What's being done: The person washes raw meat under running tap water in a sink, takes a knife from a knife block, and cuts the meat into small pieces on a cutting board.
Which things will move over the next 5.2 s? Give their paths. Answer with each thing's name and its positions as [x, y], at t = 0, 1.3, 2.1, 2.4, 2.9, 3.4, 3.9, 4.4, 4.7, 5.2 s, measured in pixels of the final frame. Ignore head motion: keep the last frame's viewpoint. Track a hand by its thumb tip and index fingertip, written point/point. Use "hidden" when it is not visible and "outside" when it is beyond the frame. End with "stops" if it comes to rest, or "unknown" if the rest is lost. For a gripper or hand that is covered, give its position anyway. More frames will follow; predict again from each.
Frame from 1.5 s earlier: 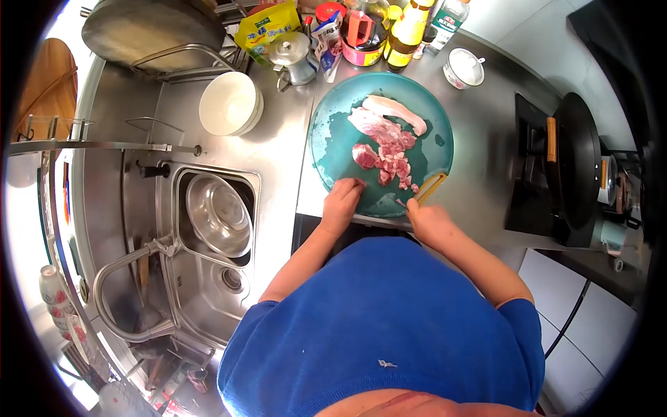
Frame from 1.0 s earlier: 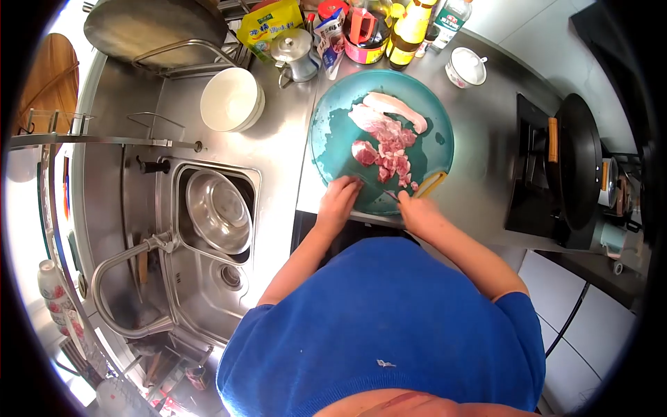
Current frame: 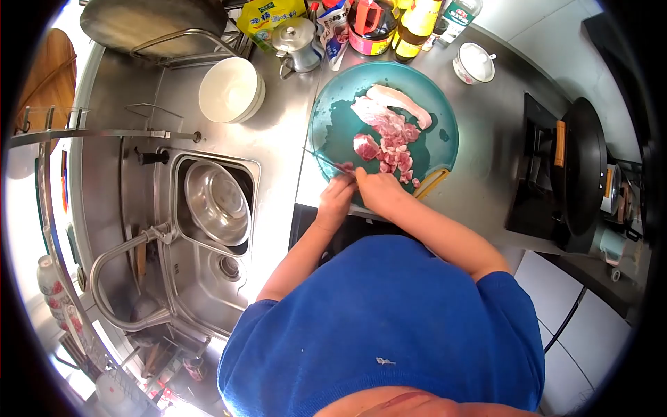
dark-bladed kitchen knife: [338, 167] [340, 171] [341, 175] [364, 176] [398, 163] [387, 163] [388, 189] [369, 176] [365, 175] [388, 187]
small piece of raw meat: [347, 170] [347, 176] [348, 181] [349, 174] [369, 169] [364, 183] [364, 175] [357, 177] stops
left hand: [353, 188]/[357, 183] [349, 189]/[353, 184] [344, 193]/[351, 187] [352, 188]/[356, 182] [372, 172]/[368, 167] [367, 189]/[365, 172] [363, 188]/[369, 178] [360, 183]/[362, 179] [360, 183]/[362, 179] [359, 189]/[360, 181]
right hand: [366, 186]/[366, 180] [358, 186]/[365, 180] [359, 191]/[365, 185] [383, 197]/[391, 192] [416, 193]/[424, 189] [405, 185]/[411, 181] [411, 209]/[414, 205] [400, 194]/[397, 187] [395, 194]/[393, 187] [407, 200]/[408, 197]

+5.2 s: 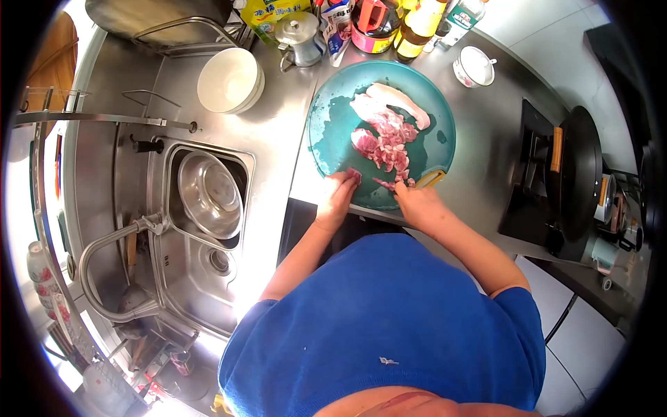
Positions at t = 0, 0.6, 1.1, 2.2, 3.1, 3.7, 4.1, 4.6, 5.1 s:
dark-bladed kitchen knife: [384, 185] [351, 166] [343, 168] [373, 181] [375, 184] [376, 187] [352, 172] [378, 188] [372, 188]
small piece of raw meat: [354, 175] [354, 168] [350, 169] [354, 177] [350, 177] [349, 178] [342, 175] [340, 180] [341, 174]
left hand: [354, 185]/[356, 178] [356, 183]/[359, 178] [353, 186]/[357, 180] [351, 187]/[356, 180] [352, 186]/[356, 179] [352, 184]/[355, 179] [345, 180]/[347, 178] [342, 186]/[341, 179] [340, 184]/[344, 176]
right hand: [402, 199]/[404, 196] [378, 182]/[378, 177] [370, 181]/[369, 176] [395, 199]/[402, 194] [395, 202]/[401, 195] [397, 206]/[403, 200] [373, 188]/[379, 182] [399, 207]/[407, 202] [393, 208]/[401, 202]

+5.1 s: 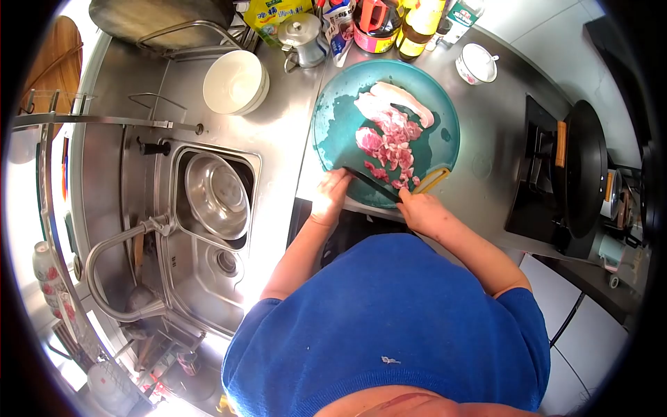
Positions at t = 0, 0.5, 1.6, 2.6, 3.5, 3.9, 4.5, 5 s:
dark-bladed kitchen knife: [377, 187] [380, 185] [400, 170] [394, 160] [402, 164] stops
rounded chunk of raw meat: [368, 140] [368, 140] [368, 140] [358, 167] [350, 163] [342, 161] [354, 159] [356, 159]
left hand: [345, 183]/[349, 174] [348, 180]/[353, 173] [359, 167]/[360, 164] [353, 187]/[349, 172] [328, 158]/[352, 150] [327, 158]/[351, 160] [337, 159]/[367, 159] [357, 165]/[355, 156]
right hand: [399, 205]/[406, 200] [399, 205]/[407, 198] [416, 196]/[423, 192] [412, 186]/[419, 181] [420, 187]/[424, 182] stops

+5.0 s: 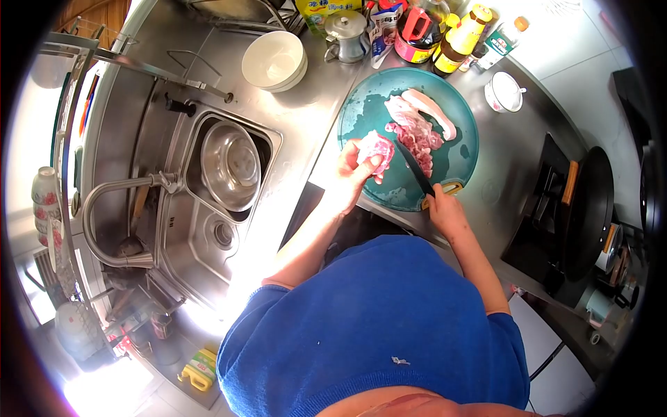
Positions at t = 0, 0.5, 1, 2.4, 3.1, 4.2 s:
dark-bladed kitchen knife: [417, 171] [417, 171] [416, 171] [364, 146] [375, 157] [412, 180]
rounded chunk of raw meat: [376, 152] [371, 151] [374, 159] [368, 157] [369, 169] [378, 166]
left hand: [377, 157]/[376, 149] [384, 166]/[373, 144] [381, 166]/[369, 148] [373, 172]/[373, 163] [366, 168]/[366, 161] [369, 187]/[379, 173]
right hand: [429, 197]/[435, 192] [429, 197]/[434, 192] [429, 197]/[434, 191] [381, 165]/[383, 158] [393, 178]/[398, 173] [424, 203]/[432, 200]

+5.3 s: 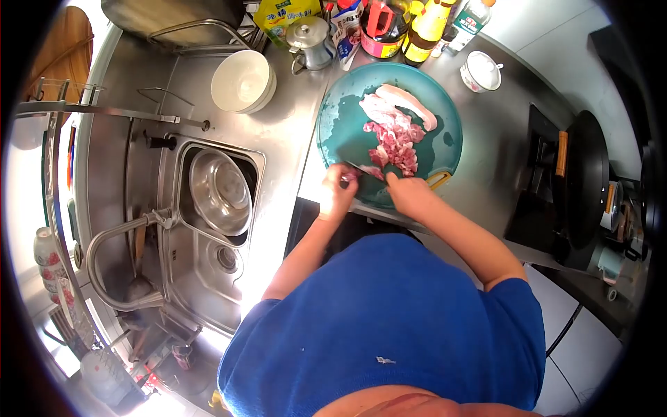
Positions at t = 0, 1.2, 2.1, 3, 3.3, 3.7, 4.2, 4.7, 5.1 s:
dark-bladed kitchen knife: [371, 174] [384, 148] [350, 164] [389, 182] [368, 177] [392, 192] [381, 184] [364, 176] [398, 172]
rounded chunk of raw meat: [348, 179] [360, 182] [360, 174] [366, 182] [365, 179] [364, 181] [364, 185] [364, 186] [376, 174]
pile of diced raw meat: [395, 150] [395, 136] [390, 148] stops
left hand: [353, 178]/[349, 171] [357, 176]/[355, 166] [366, 187]/[371, 179] [363, 188]/[366, 180] [361, 189]/[366, 181] [360, 193]/[366, 183] [359, 194]/[365, 185] [360, 189]/[364, 184] [374, 176]/[370, 165]
right hand: [392, 191]/[394, 184] [400, 170]/[408, 166] [382, 182]/[380, 176] [414, 202]/[412, 195] [396, 195]/[394, 187] [418, 209]/[416, 203] [410, 203]/[409, 197] [389, 196]/[392, 191] [417, 193]/[423, 189]

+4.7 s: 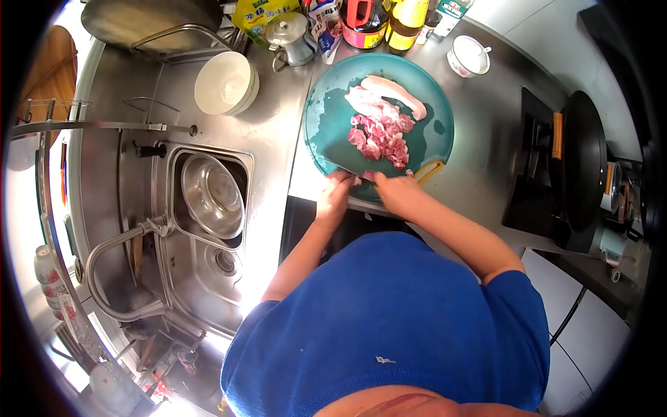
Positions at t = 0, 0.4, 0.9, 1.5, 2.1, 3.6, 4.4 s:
dark-bladed kitchen knife: [354, 170] [389, 164] [385, 174] [380, 175] [379, 181] [376, 174] [362, 170]
rounded chunk of raw meat: [354, 180] [366, 167] [364, 165] [360, 170] [358, 175] [355, 169] [348, 170]
left hand: [350, 183]/[354, 179] [363, 170]/[359, 158] [361, 176]/[366, 168] [359, 176]/[363, 171] [353, 177]/[355, 171] stops
right hand: [381, 189]/[383, 184] [409, 185]/[415, 180] [412, 190]/[410, 184] [403, 195]/[408, 188] [400, 199]/[406, 194] [397, 193]/[402, 187] [382, 194]/[391, 189]

